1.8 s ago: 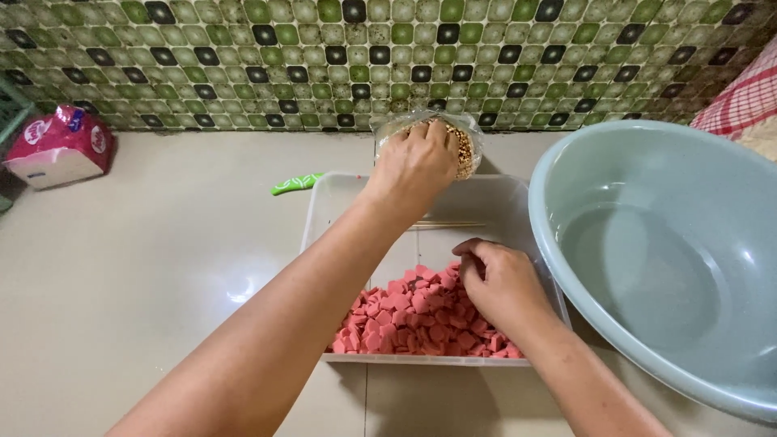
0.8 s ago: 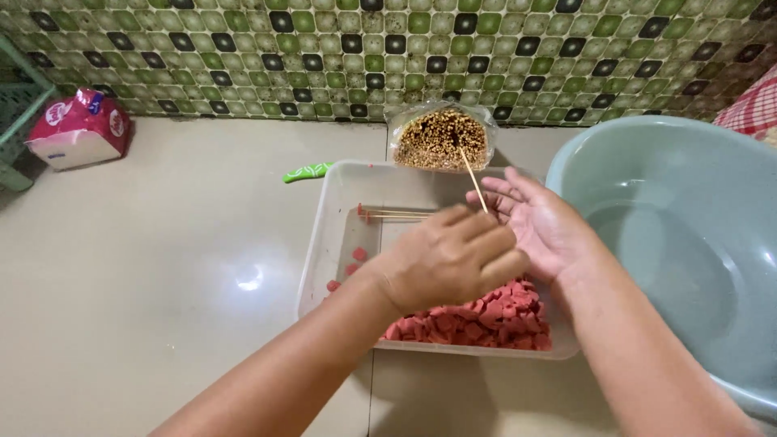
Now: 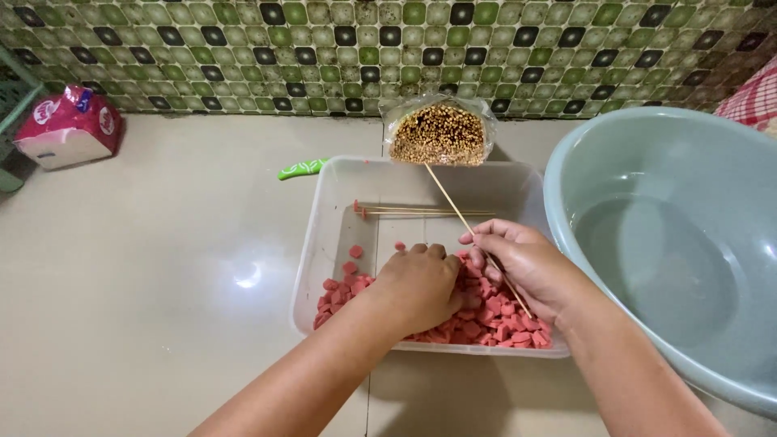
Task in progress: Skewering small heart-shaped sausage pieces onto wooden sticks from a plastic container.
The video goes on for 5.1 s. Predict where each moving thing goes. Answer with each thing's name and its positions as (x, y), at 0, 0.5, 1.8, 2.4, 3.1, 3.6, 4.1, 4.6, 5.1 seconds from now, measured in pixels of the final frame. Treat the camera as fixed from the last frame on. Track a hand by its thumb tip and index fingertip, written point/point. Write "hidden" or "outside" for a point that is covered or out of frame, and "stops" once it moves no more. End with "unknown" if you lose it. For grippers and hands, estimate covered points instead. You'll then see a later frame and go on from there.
thin wooden skewer: (478, 242) (484, 234) (455, 234) (451, 235) (454, 239) (450, 242) (429, 203) (423, 208) hidden
pink heart-shaped sausage piece: hidden hidden (394, 191) (390, 196) (401, 208) hidden hidden hidden hidden
left hand: (457, 296)/(448, 268) (434, 278)/(446, 264) (389, 189)/(393, 186) (390, 188)/(388, 191) (404, 197)/(401, 202) (416, 228)/(412, 237) (362, 196)/(369, 200) (354, 211)/(365, 221) (438, 134)/(435, 137)
right hand: (476, 239)/(466, 239) (485, 236)/(473, 233) (472, 249)/(450, 226) (475, 255)/(451, 233) (472, 253)/(446, 231) (462, 249)/(444, 233) (484, 244)/(472, 213) (481, 244)/(464, 228) (477, 243)/(468, 235)

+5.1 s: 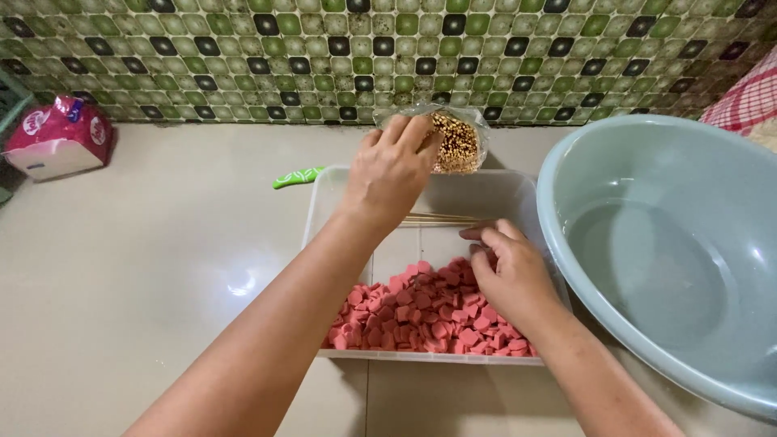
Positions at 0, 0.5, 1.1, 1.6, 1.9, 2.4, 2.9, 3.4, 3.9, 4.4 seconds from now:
left hand: (432, 144)/(430, 147) (411, 148)/(421, 148) (407, 155)/(417, 148) (418, 158)/(433, 148) (421, 163)/(440, 146) (419, 170)/(440, 151) (420, 162)/(436, 154) (429, 158)/(439, 156) (448, 147)/(454, 155) (490, 210)/(497, 207)
right hand: (473, 251)/(464, 243) (473, 252)/(461, 242) (471, 253)/(463, 249) (469, 253)/(458, 247) (472, 257)/(463, 250) (468, 256)/(456, 248) (470, 253)/(458, 244) (467, 252)/(458, 249) (469, 255)/(451, 245) (509, 204)/(482, 196)

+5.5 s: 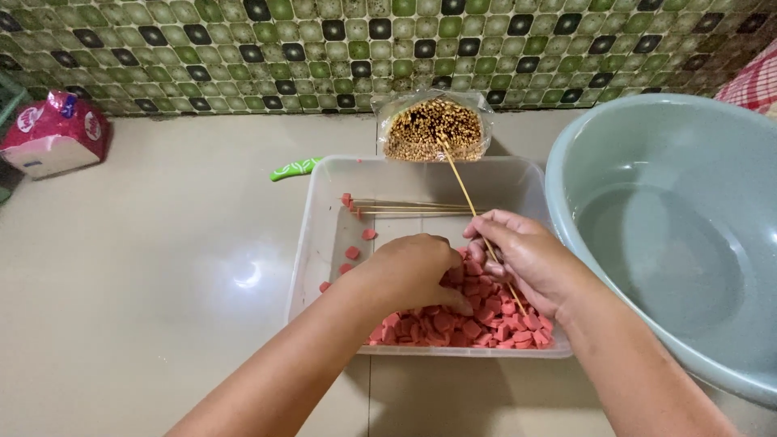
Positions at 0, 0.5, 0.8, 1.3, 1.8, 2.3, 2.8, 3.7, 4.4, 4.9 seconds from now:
thin wooden skewer: (482, 227) (482, 236) (473, 227) (452, 236) (442, 238) (443, 235) (440, 234) (418, 179) (418, 208) hidden
left hand: (462, 307)/(449, 287) (463, 295)/(458, 292) (457, 286)/(463, 285) (387, 206)/(387, 199) (385, 206)/(373, 192) (391, 210)/(388, 203) (393, 210)/(386, 193) (351, 191)/(358, 190) (409, 175)/(396, 177) (430, 133)/(435, 137)
right hand: (475, 221)/(466, 233) (473, 223)/(460, 241) (473, 228)/(457, 208) (468, 247)/(445, 227) (465, 253)/(443, 234) (467, 251)/(444, 232) (465, 249)/(442, 230) (479, 241)/(494, 195) (461, 257)/(458, 247) (464, 255)/(456, 245)

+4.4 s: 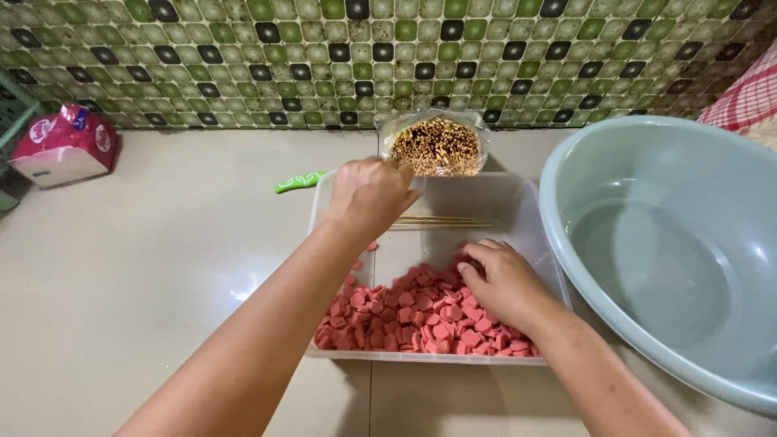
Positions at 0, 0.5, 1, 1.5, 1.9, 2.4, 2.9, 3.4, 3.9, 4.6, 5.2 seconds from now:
thin wooden skewer: hidden hidden hidden hidden (472, 199) (467, 222) (479, 237) (456, 232) (468, 267) (441, 236) (442, 253)
left hand: (411, 188)/(398, 190) (431, 148)/(435, 153) (430, 150)/(437, 162) (438, 167)/(448, 168) (511, 249)/(501, 248) (488, 276)/(483, 281) (501, 311)/(502, 307) (406, 226)/(410, 224) (380, 256)/(376, 249) (377, 279)/(371, 252) (361, 288)/(359, 265)
right hand: (460, 267)/(457, 258) (463, 265)/(455, 255) (467, 268)/(457, 258) (469, 265)/(458, 250) (482, 235)/(475, 179) (472, 239)/(451, 214) (471, 234)/(464, 207) (479, 242)/(454, 235) (473, 267)/(448, 267) (471, 251)/(457, 248) (470, 261)/(455, 263)

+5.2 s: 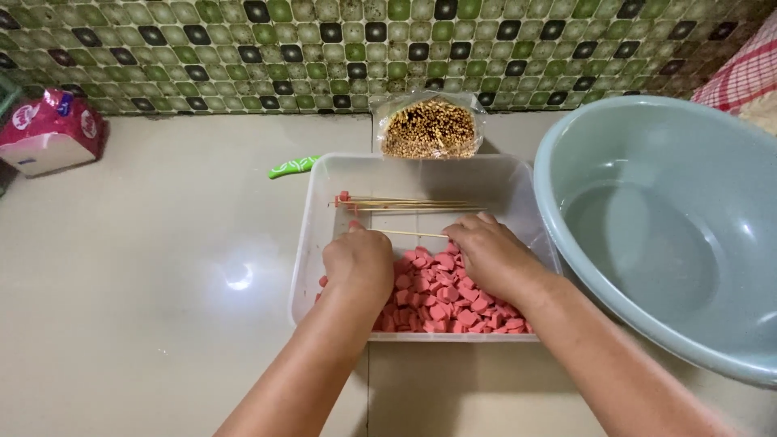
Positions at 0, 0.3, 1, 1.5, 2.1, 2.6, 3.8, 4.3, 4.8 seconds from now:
thin wooden skewer: (437, 235) (440, 236) (434, 234) (433, 235) (428, 228) (429, 227) stops
left hand: (357, 272)/(355, 249) (356, 255)/(358, 248) (353, 253)/(356, 248) (368, 267)/(380, 258) (372, 250)/(382, 236) (368, 216)/(372, 200) (361, 206)/(358, 188) (365, 214)/(363, 196) (371, 213)/(370, 200)
right hand: (464, 243)/(450, 246) (469, 248)/(455, 250) (465, 245)/(457, 251) (461, 243)/(456, 255) (455, 243)/(449, 251) (456, 239)/(444, 242) (458, 228)/(445, 229) (458, 231)/(445, 233) (458, 232)/(447, 235)

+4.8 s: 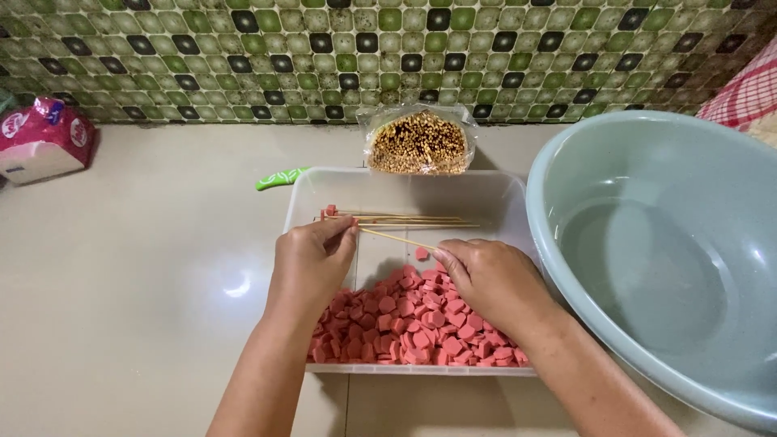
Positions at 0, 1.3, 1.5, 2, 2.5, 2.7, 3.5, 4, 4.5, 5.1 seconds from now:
thin wooden skewer: (413, 242) (406, 212) (405, 217) hidden hidden hidden hidden hidden hidden hidden
thin wooden skewer: hidden hidden hidden hidden hidden hidden (449, 175) (456, 217) (464, 249) (436, 245)
left hand: (350, 232)/(352, 218) (335, 207)/(344, 216) (335, 211)/(346, 222) (415, 179)/(408, 184) (411, 132)/(420, 124) (410, 129)/(419, 123) (461, 204)/(460, 212) (473, 284)/(474, 286) (450, 313)/(436, 298) (400, 275)/(399, 241)
right hand: (442, 255)/(433, 256) (440, 266)/(431, 257) (441, 268)/(428, 258) (442, 275)/(439, 271) (448, 278)/(441, 270) (442, 277)/(437, 269) (472, 222)/(451, 212) (502, 189)/(463, 177) (461, 252)/(449, 206) (452, 264)/(428, 252)

